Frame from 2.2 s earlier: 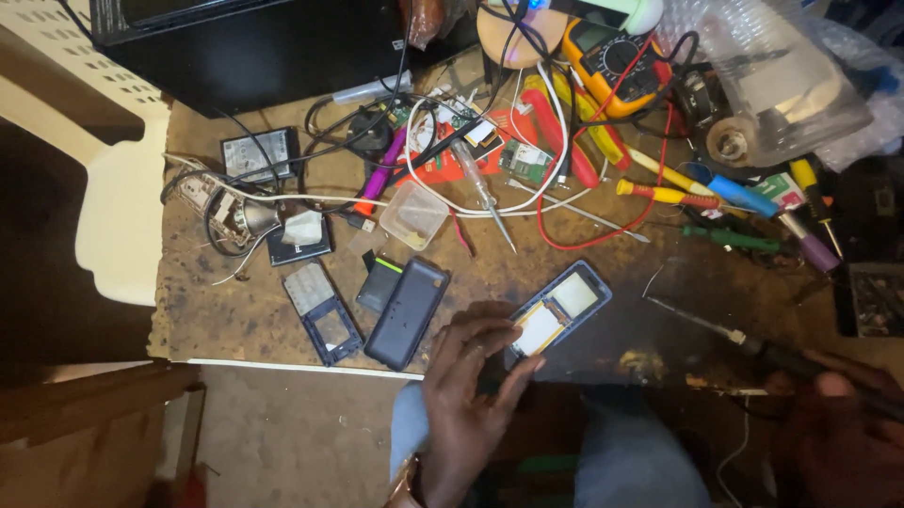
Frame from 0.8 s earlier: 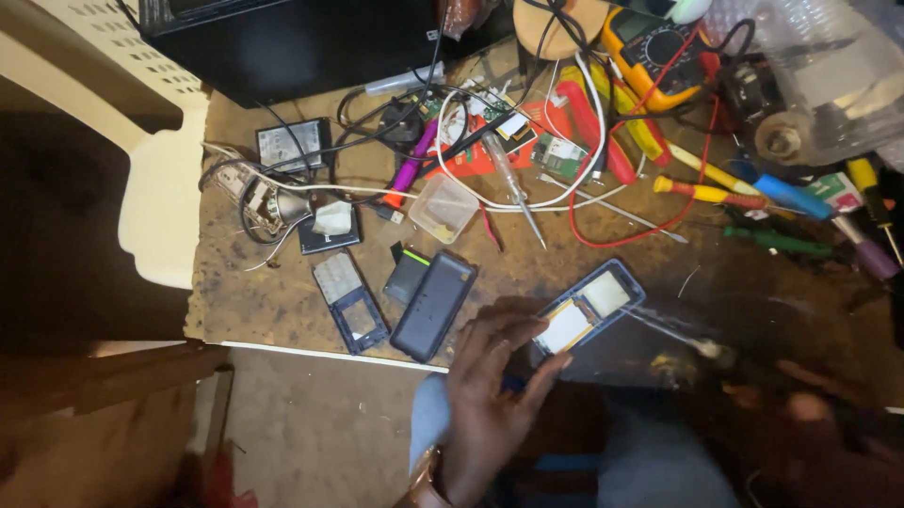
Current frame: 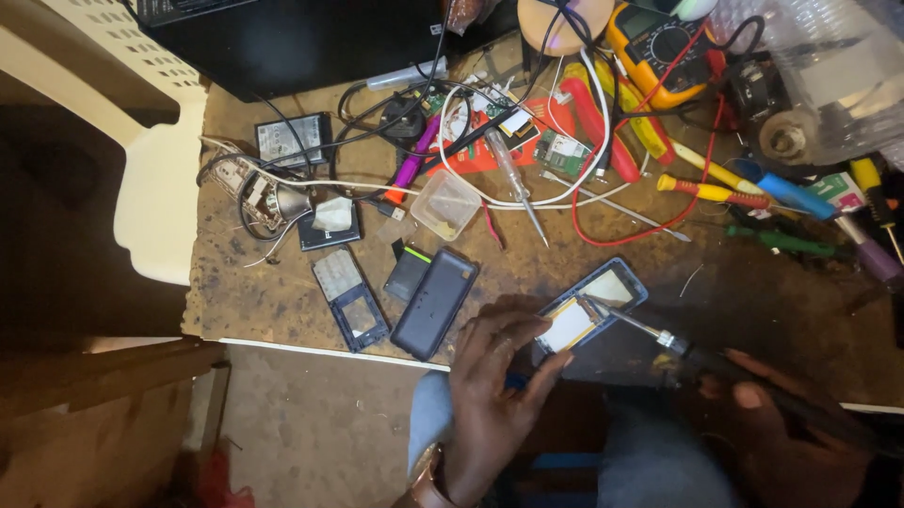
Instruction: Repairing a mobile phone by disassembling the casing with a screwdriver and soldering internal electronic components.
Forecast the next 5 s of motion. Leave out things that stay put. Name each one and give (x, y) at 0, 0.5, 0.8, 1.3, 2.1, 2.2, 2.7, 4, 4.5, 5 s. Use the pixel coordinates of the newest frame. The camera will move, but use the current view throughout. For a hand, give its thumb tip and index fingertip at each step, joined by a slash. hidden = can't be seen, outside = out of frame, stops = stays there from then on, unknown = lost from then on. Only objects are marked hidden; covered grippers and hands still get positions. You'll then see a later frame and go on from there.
left hand: (567, 350)/(547, 323) (568, 349)/(548, 323) (568, 349)/(548, 323) (568, 348)/(549, 324) (566, 348)/(548, 318) (563, 348)/(548, 308) (570, 347)/(557, 300) (569, 347)/(559, 307) stops

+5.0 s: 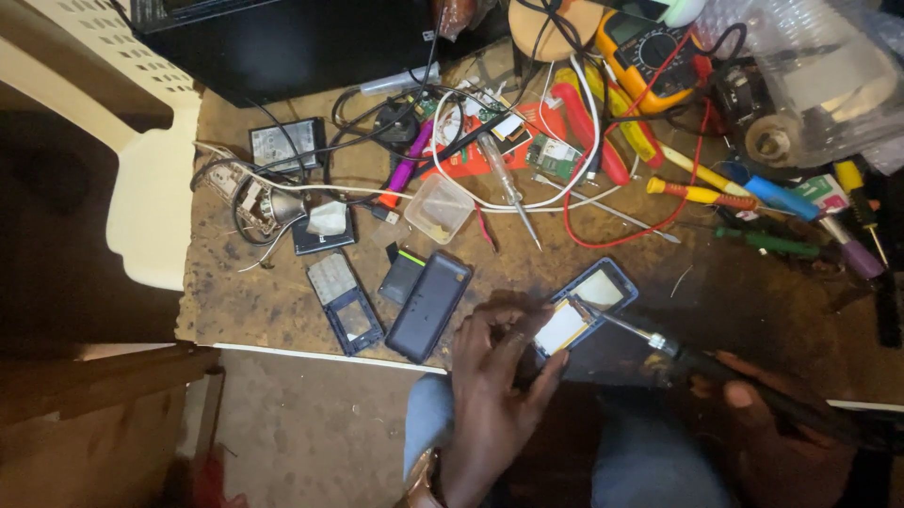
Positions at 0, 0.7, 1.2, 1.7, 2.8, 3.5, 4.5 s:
right hand: (735, 385)/(730, 354) (740, 389)/(734, 363) (742, 387)/(732, 359) (743, 387)/(727, 361) (743, 392)/(732, 366) (737, 391)/(727, 368) (744, 393)/(740, 371)

